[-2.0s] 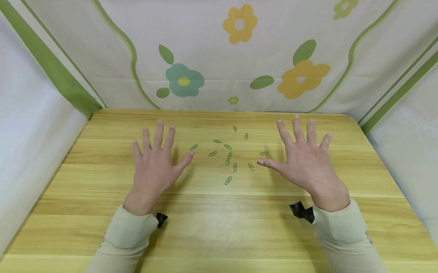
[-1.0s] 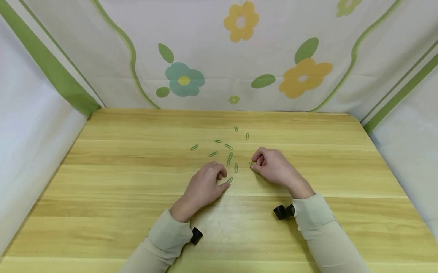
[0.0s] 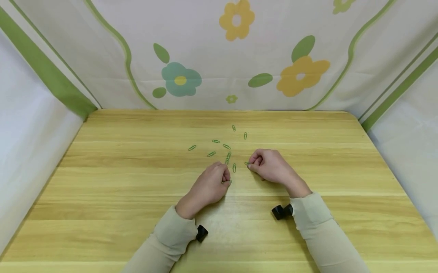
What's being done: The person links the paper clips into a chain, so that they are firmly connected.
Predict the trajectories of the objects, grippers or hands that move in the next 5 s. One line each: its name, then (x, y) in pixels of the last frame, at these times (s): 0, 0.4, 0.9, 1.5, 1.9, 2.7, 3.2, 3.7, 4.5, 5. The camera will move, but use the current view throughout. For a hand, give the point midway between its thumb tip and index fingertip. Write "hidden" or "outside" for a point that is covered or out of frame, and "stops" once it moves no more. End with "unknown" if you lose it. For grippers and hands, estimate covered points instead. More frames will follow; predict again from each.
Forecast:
green paper clip: (230, 181) (229, 176) (228, 170) (228, 169) (227, 165) (228, 161) (229, 156) stops
green paper clip: (247, 165) (247, 164) (246, 164) (246, 164) (246, 161) (242, 151) (239, 148) (238, 148) (234, 154) (238, 153)
left hand: (229, 184) (229, 183) (229, 171) (229, 168) (229, 166) (228, 164) (228, 157) (230, 160) (234, 162) (230, 161)
right hand: (251, 167) (251, 167) (250, 167) (250, 167) (248, 162) (244, 155) (243, 150) (241, 150) (238, 153) (242, 150)

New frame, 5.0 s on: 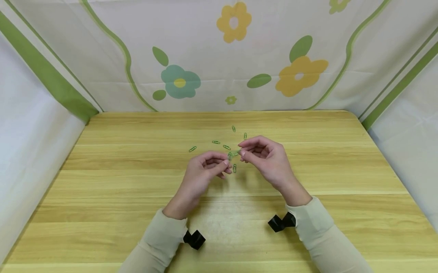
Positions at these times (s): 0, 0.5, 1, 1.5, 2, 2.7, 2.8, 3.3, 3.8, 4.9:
green paper clip: (237, 153) (235, 162) (229, 157) (228, 157) (228, 157) (225, 159) stops
green paper clip: (235, 168) (235, 168) (234, 168) (234, 167) (237, 169) (233, 162) (233, 160) (232, 156) (229, 157) (229, 157)
right hand: (241, 150) (235, 158) (237, 165) (237, 166) (238, 169) (236, 160) (236, 159) (235, 158) (231, 157) (230, 158)

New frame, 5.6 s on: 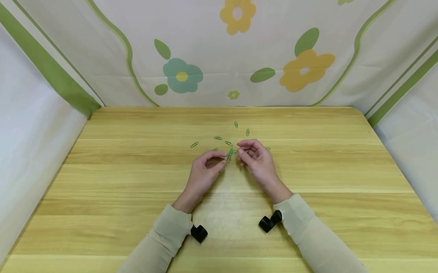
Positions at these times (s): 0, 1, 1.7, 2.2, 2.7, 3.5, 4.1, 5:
green paper clip: (235, 150) (224, 152) (223, 151) (221, 150) (220, 151) (222, 152) (224, 154) (226, 159)
green paper clip: (267, 149) (266, 148) (264, 151) (264, 148) (255, 145) (243, 154) (239, 153) (231, 155)
left hand: (227, 159) (224, 155) (222, 155) (219, 154) (219, 154) (220, 155) (222, 156) (225, 162)
right hand: (238, 149) (265, 148) (266, 152) (266, 146) (256, 145) (244, 155) (241, 153) (233, 155)

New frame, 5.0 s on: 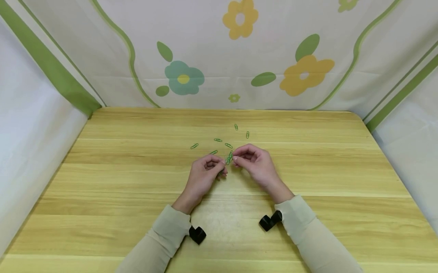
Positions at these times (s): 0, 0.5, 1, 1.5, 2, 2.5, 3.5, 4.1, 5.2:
green paper clip: (231, 157) (230, 159) (230, 159) (231, 160) (229, 160) (230, 159) (235, 162) (228, 159) (219, 154)
left hand: (225, 164) (226, 164) (227, 164) (227, 164) (225, 162) (222, 160) (231, 164) (226, 162) (218, 158)
right hand: (234, 157) (232, 159) (230, 161) (230, 162) (229, 166) (233, 162) (238, 161) (240, 155) (231, 160)

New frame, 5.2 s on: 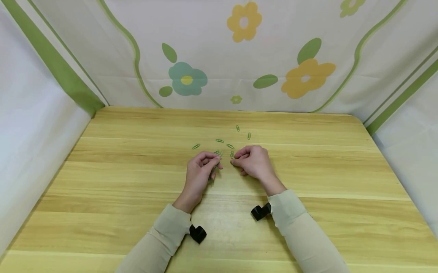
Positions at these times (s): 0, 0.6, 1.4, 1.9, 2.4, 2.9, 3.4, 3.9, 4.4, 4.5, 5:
green paper clip: (231, 162) (230, 163) (231, 155) (229, 154) (228, 154) (230, 152) (228, 155) stops

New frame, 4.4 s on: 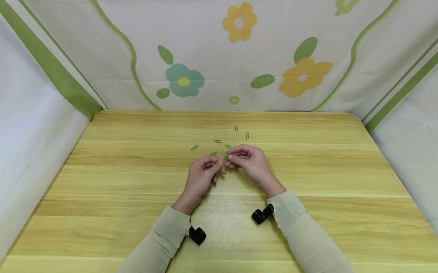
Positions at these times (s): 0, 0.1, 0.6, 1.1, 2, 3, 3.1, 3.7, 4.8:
green paper clip: (225, 156) (225, 156) (226, 156) (227, 156) (226, 155) (226, 155) (226, 155) (226, 154) (207, 154)
left hand: (224, 163) (224, 164) (223, 163) (223, 162) (222, 162) (221, 161) (221, 161) (218, 159) (205, 153)

